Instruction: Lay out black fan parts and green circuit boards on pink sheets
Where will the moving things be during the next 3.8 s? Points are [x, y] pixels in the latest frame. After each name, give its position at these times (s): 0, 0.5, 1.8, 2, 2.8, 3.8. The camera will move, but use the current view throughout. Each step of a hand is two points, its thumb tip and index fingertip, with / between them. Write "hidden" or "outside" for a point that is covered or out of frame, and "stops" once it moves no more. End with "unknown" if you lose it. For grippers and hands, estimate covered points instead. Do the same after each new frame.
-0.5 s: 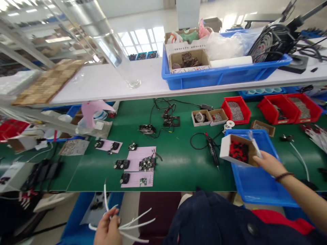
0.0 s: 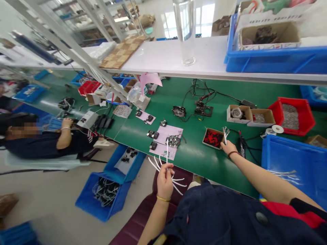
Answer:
bunch of white cables: [226, 140] [239, 153] [232, 167] [226, 160] [229, 172] [249, 174]
bunch of white cables: [167, 171] [190, 159] [212, 152] [208, 157] [209, 162] [232, 175]
left hand: [172, 168]/[170, 165] [195, 166]/[204, 164] [216, 155]/[215, 144] [217, 167]/[225, 158] [220, 177]/[229, 168] [199, 152]/[204, 144]
right hand: [222, 143]/[223, 145] [234, 160]/[230, 162] [230, 170]/[226, 175] [231, 181]/[228, 177] [221, 175]/[211, 159] [256, 164]/[253, 159]

